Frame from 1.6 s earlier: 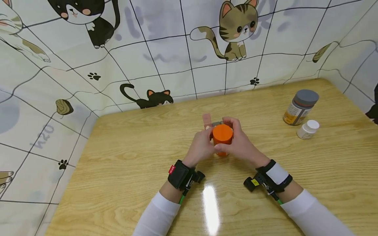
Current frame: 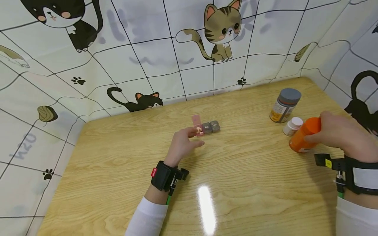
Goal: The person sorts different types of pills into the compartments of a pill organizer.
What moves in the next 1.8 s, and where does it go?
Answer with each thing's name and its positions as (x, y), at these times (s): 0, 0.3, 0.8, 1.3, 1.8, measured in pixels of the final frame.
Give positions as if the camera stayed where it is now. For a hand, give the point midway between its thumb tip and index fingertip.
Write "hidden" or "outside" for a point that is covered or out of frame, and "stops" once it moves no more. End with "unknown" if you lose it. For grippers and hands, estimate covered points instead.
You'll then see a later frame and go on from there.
left hand: (203, 136) (199, 135) (198, 131) stops
right hand: (320, 133) (316, 129) (220, 118) (202, 121) (202, 134)

